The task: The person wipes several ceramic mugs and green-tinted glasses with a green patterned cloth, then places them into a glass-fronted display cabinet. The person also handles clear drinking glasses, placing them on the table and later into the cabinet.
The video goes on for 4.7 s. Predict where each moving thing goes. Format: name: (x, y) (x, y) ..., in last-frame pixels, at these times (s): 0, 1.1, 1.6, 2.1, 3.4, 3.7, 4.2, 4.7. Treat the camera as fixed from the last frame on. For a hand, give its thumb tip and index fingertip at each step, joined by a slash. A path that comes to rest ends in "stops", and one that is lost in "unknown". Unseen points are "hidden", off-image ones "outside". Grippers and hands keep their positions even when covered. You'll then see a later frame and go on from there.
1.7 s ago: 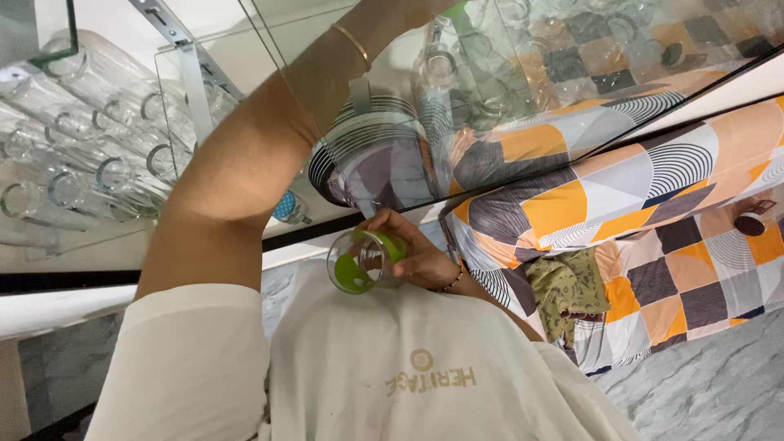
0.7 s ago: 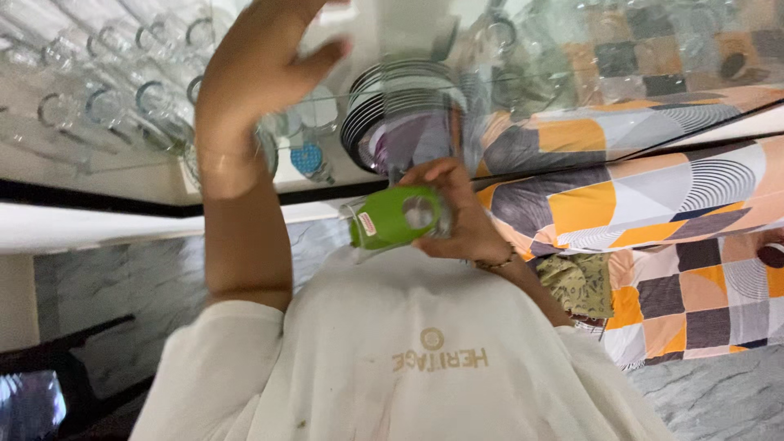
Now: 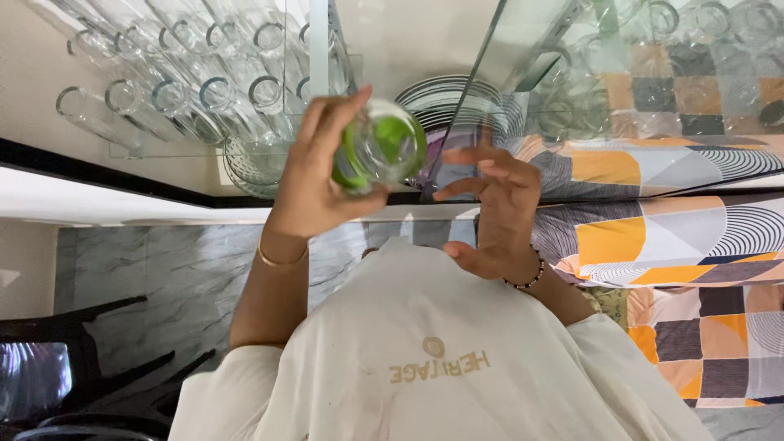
green-patterned drinking glass: (377, 147) hidden outside hidden hidden hidden hidden hidden
right hand: (440, 245)/(489, 164) (467, 229)/(477, 208) (478, 227)/(486, 210) (481, 244)/(483, 228) outside outside outside outside

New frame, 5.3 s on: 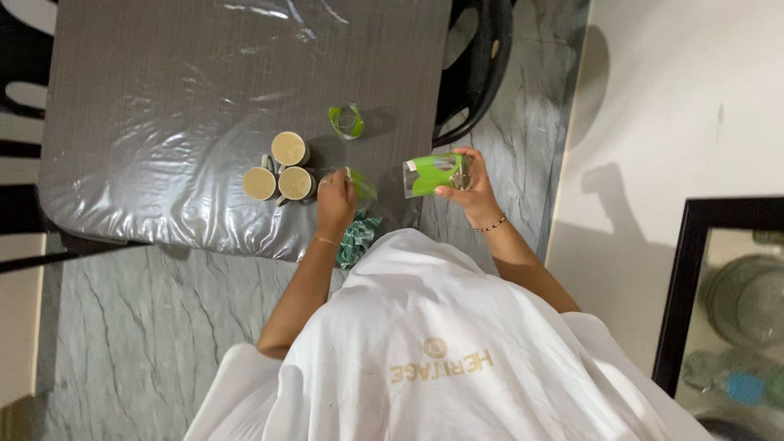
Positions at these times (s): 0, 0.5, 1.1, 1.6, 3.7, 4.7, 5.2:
green-patterned drinking glass: (436, 174) (459, 219) (568, 339) outside hidden outside outside
green-patterned drinking glass: (355, 186) (376, 281) (529, 408) outside outside hidden hidden
left hand: (350, 180)/(349, 177) (434, 255)/(433, 179) (563, 345)/(576, 279) outside outside unknown
right hand: (437, 190)/(453, 152) (451, 231)/(468, 187) (522, 354)/(652, 367) outside outside outside outside

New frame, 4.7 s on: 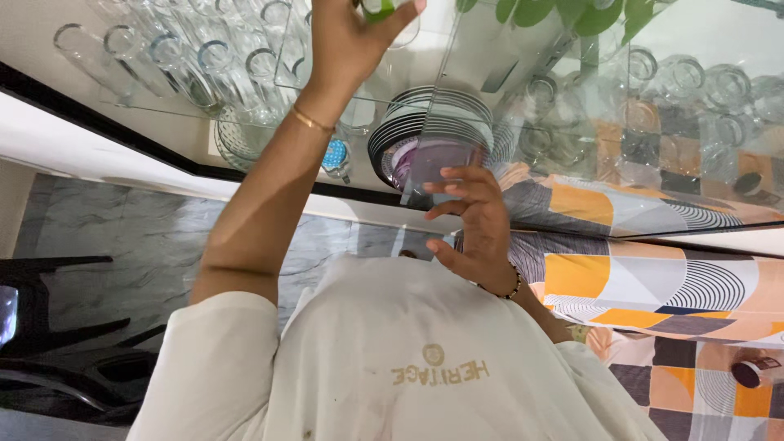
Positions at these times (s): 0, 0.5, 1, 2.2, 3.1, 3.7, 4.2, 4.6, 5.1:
right hand: (428, 240)/(451, 188) (434, 235)/(450, 195) (428, 233)/(438, 198) outside outside outside outside outside outside

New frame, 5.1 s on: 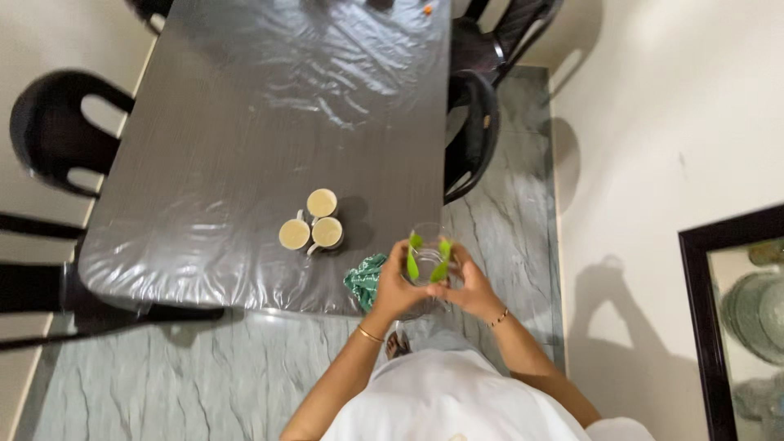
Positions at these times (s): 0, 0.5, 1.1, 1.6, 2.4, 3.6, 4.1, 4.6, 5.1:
green-patterned drinking glass: (429, 258) (567, 340) outside outside outside hidden hidden outside outside
left hand: (444, 286)/(421, 245) (579, 377)/(578, 323) outside outside outside unknown
right hand: (430, 294)/(442, 238) (549, 373)/(590, 333) outside outside outside outside outside outside outside

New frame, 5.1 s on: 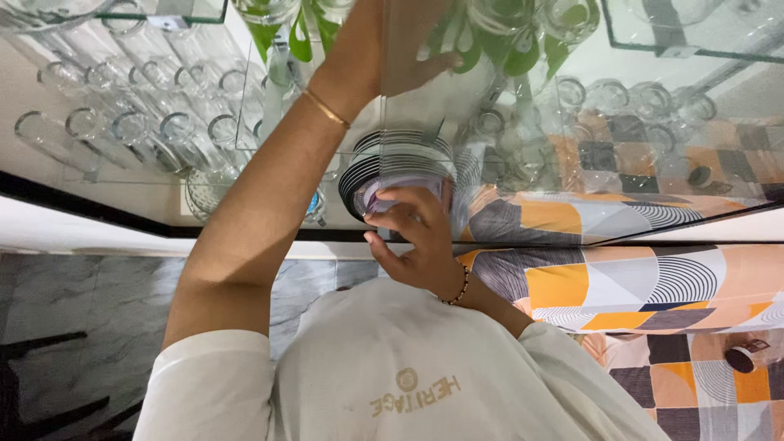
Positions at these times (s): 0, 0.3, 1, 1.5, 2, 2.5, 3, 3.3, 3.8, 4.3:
left hand: (450, 56)/(443, 7) (464, 40)/(487, 10) (536, 45)/(555, 19) (529, 58)/(565, 6) (375, 109)/(372, 51) (265, 396)/(259, 394) outside outside outside outside
right hand: (369, 231)/(372, 219) (378, 232)/(380, 219) (406, 222)/(413, 209) (420, 223)/(423, 219) (400, 244)/(400, 242) (293, 335)/(287, 335) outside outside outside outside

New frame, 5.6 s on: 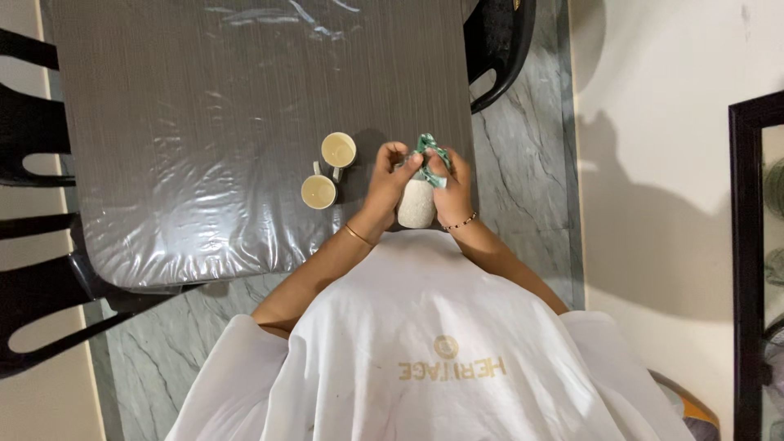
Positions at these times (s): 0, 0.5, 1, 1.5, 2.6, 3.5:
cream ceramic mug: (416, 202) (413, 204) (426, 200) (433, 240) (441, 237) (418, 250)
green patterned cloth: (431, 159) (435, 188) (464, 162) (495, 169) (506, 162) (488, 214)
left hand: (420, 160)/(410, 152) (407, 231)/(434, 175) (416, 238)/(432, 164) (430, 275)/(447, 187) (442, 266)/(440, 187) (419, 302)/(436, 202)
right hand: (433, 151)/(425, 154) (429, 216)/(441, 207) (477, 173)/(457, 175) (522, 144)/(491, 152) (539, 151)/(507, 139) (461, 266)/(465, 246)

